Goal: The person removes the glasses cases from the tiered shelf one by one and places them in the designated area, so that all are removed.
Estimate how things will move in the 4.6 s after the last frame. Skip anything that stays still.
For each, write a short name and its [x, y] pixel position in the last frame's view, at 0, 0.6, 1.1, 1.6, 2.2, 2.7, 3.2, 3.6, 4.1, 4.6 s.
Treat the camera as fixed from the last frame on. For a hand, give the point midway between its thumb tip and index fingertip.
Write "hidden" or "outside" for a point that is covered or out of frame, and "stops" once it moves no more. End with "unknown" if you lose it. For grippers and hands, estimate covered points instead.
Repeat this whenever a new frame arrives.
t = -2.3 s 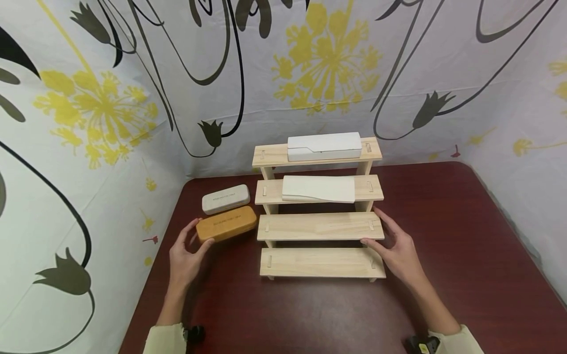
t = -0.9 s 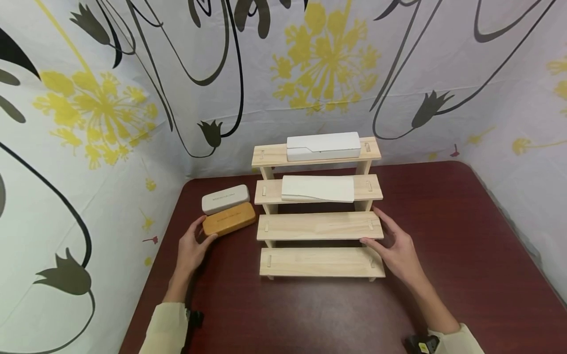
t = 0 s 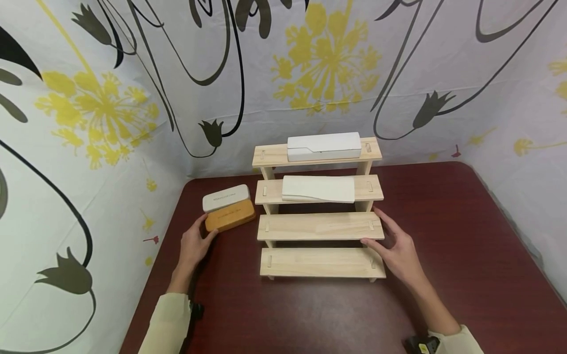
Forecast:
orange-brown glasses case: [229, 215] [229, 214] [225, 211] [222, 210] [219, 209] [219, 214] stops
left hand: [216, 222] [214, 218] [211, 214] [210, 210] [207, 210] [202, 208] [200, 201] [214, 193] [231, 186] [248, 182]
right hand: [374, 224] [374, 224] [374, 225] [374, 225] [373, 225] [374, 224] [374, 223] [375, 222] [377, 217] [382, 208]

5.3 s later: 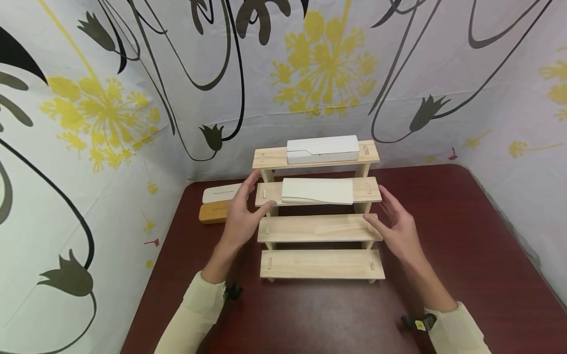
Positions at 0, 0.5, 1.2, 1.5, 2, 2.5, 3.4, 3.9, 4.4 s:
cream glasses case with curved flap: [318, 191] [318, 191] [318, 191] [318, 191] [318, 191] [318, 191] [319, 196] [317, 199] [315, 202]
left hand: [272, 187] [285, 187] [293, 186] [295, 185] [296, 187] [299, 189] [297, 200] [295, 203] [293, 205]
right hand: [377, 200] [375, 196] [373, 190] stops

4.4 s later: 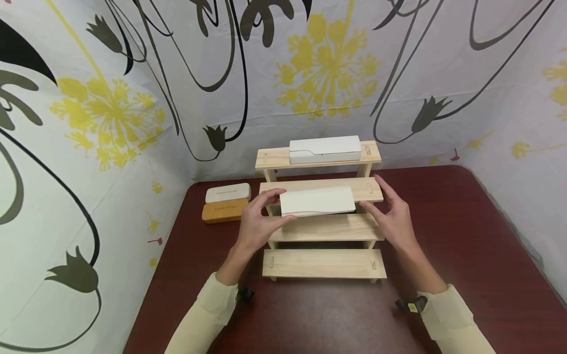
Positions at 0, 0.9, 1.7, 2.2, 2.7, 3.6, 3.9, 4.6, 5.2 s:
cream glasses case with curved flap: [317, 202] [312, 211] [296, 219] [283, 226] [267, 231] [254, 237] [250, 239] [243, 239] [236, 238]
left hand: [296, 205] [289, 213] [273, 222] [260, 231] [245, 237] [234, 245] [231, 248] [225, 249] [217, 248]

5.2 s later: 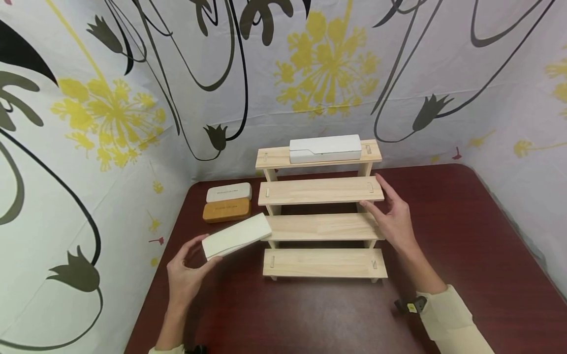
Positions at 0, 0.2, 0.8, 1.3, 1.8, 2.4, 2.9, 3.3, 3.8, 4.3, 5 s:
left hand: [218, 247] [216, 246] [213, 245] [210, 246] [211, 248] [213, 248] [214, 246] [214, 244] [213, 242] [214, 239] [215, 235]

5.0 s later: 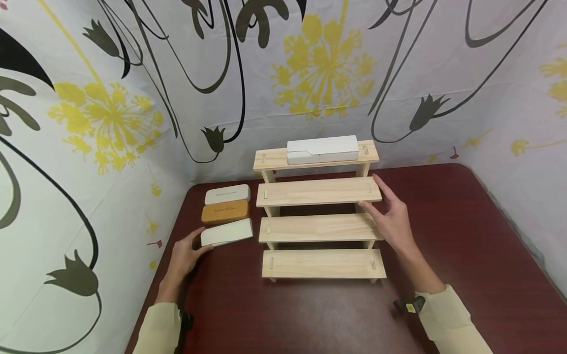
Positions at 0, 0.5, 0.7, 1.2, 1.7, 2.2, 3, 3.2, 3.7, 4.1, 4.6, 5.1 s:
left hand: [213, 237] [212, 233] [212, 233] [212, 231] [211, 231] [210, 232] [206, 231] [207, 226] [216, 206] [229, 184] [252, 166] [272, 156]
right hand: [372, 188] [372, 188] [372, 188] [372, 189] [372, 189] [372, 189] [373, 188] [373, 188] [373, 187] [374, 185] [373, 182] [380, 165]

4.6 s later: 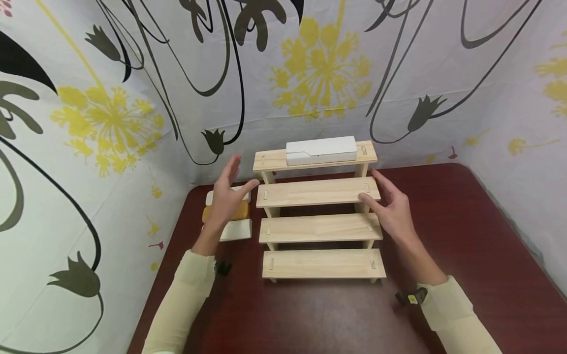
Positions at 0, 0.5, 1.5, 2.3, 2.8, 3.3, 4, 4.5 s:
white rectangular glasses case: [322, 150] [322, 150] [322, 150] [322, 152] [322, 153] [320, 156] [314, 162] [310, 167]
left hand: [251, 167] [271, 157] [298, 150] [301, 150] [300, 155] [298, 160] [293, 169] [288, 174]
right hand: [372, 182] [378, 165] [368, 151] stops

